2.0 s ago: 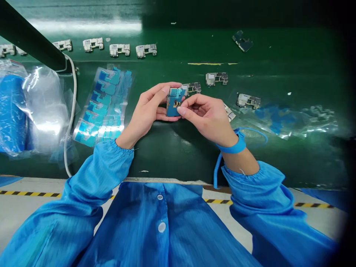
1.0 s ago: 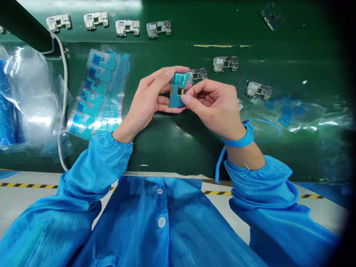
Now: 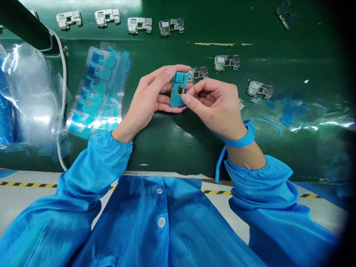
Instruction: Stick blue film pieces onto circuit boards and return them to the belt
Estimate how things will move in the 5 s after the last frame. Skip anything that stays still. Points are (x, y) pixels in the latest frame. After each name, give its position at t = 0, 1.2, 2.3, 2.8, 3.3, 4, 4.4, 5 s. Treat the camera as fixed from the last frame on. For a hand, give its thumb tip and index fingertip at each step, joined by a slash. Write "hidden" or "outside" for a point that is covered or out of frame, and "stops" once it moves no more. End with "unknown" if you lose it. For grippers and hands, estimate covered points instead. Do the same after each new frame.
blue film piece: (179, 89) (184, 87) hidden outside outside outside stops
circuit board: hidden hidden hidden hidden hidden outside (127, 71) (174, 88)
clear backing strip with blue films: (91, 92) (91, 92) (91, 92) (91, 92) (91, 92) (98, 107) (161, 125) (164, 135)
left hand: (180, 67)/(191, 72) (180, 66)/(192, 72) (196, 92)/(186, 58) (178, 61)/(163, 45) (144, 59)/(142, 46) outside (127, 66)/(139, 58) (183, 91)/(184, 73)
right hand: (177, 97)/(188, 101) (178, 99)/(187, 102) (192, 85)/(187, 96) (220, 21)/(222, 42) (158, 36)/(165, 21) (109, 146)/(100, 130) (167, 157)/(160, 138) (181, 168)/(170, 166)

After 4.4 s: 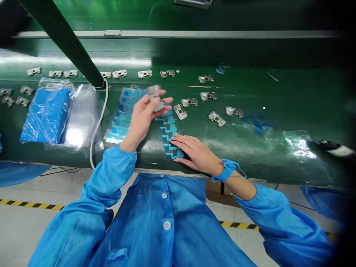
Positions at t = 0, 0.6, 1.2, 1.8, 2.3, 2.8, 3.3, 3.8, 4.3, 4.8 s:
circuit board: (156, 98) (179, 108) (174, 102) (172, 102) (175, 103) (179, 107) stops
blue film piece: hidden hidden (188, 99) (187, 100) (190, 101) (181, 107) stops
left hand: (158, 95)/(162, 92) (185, 110)/(184, 101) (187, 111)/(180, 95) (186, 109)/(177, 95) (175, 98)/(177, 93) (176, 98)/(182, 99) (177, 99)/(184, 100) stops
right hand: (175, 159)/(169, 143) (186, 159)/(179, 156) (184, 106)/(189, 109) (188, 107)/(190, 109) (188, 108)/(191, 112) (180, 115)/(184, 118) stops

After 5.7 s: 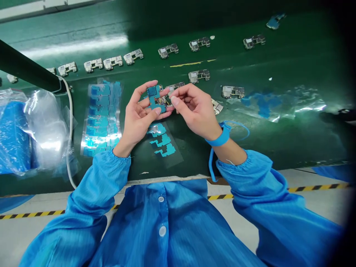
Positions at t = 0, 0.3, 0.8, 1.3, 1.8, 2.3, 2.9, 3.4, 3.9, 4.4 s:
circuit board: (157, 99) (157, 100) (150, 35) (149, 36) (145, 37) stops
blue film piece: (156, 99) (156, 100) (150, 35) (148, 36) (145, 39) stops
circuit board: (133, 56) (133, 56) (133, 56) (125, 57) (146, 99) (142, 99) (161, 112) (158, 112) (159, 109) (160, 108)
blue film piece: hidden hidden hidden hidden hidden hidden hidden (164, 90) (170, 94) (160, 109)
clear backing strip with blue films: (161, 140) (161, 140) (161, 140) (161, 140) (161, 140) (161, 140) (152, 142) (160, 141) stops
left hand: (165, 105)/(156, 84) (166, 106)/(157, 92) (131, 85)/(125, 79) (131, 86)/(121, 74) (144, 91)/(155, 77) (145, 92)/(151, 87) (163, 108)/(165, 103) (168, 107)/(163, 108) (167, 107)/(162, 102) (154, 95)/(165, 94)
right hand: (171, 99)/(172, 103) (160, 113)/(165, 115) (150, 45)/(151, 41) (122, 51)/(132, 50) (149, 104)/(156, 102) (156, 127)/(160, 110) (169, 152)/(159, 153) (163, 102)/(171, 101) (173, 102)/(179, 106) (162, 116)/(170, 118)

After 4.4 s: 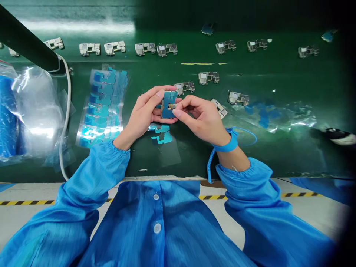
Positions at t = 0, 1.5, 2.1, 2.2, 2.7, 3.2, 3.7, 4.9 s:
circuit board: (168, 105) (168, 106) (169, 106) (169, 106) (169, 106) (169, 106) (171, 106) (171, 40)
blue film piece: (169, 105) (166, 108) (167, 107) (167, 107) (168, 107) (169, 106) (173, 106) (171, 38)
left hand: (165, 90)/(175, 90) (167, 91)/(178, 90) (168, 91)/(177, 90) (167, 91)/(178, 91) (166, 89)/(178, 91) (172, 95)/(173, 89) (176, 100)/(177, 90) (158, 79)/(153, 71)
right hand: (171, 113)/(177, 116) (171, 113)/(177, 116) (169, 112)/(177, 116) (170, 113)/(176, 116) (170, 113)/(177, 115) (169, 114)/(177, 116) (170, 113)/(177, 115) (168, 52)/(176, 65)

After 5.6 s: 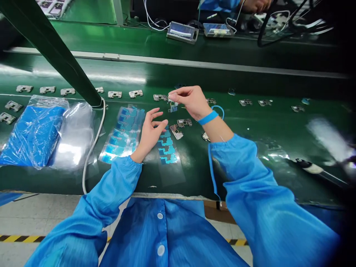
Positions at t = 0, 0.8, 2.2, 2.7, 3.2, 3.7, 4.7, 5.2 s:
circuit board: (188, 99) (201, 98) stops
blue film piece: (187, 99) (201, 99) stops
circuit board: (173, 104) (174, 125) (173, 130) (171, 125) (176, 130) (177, 133) stops
blue film piece: hidden hidden (182, 144) (182, 123) (180, 129) (177, 132) stops
left hand: (169, 120)/(160, 109) (172, 119)/(180, 111) (174, 128)/(176, 122) (182, 131)/(173, 118) (176, 124)/(177, 117) (175, 123)/(180, 123) (173, 122)/(181, 122) (176, 123)/(181, 122)
right hand: (168, 96)/(171, 94) (179, 128)/(178, 130) (186, 146)/(188, 147) (183, 129)/(185, 131) (182, 136)/(184, 138) (179, 138)/(182, 140) stops

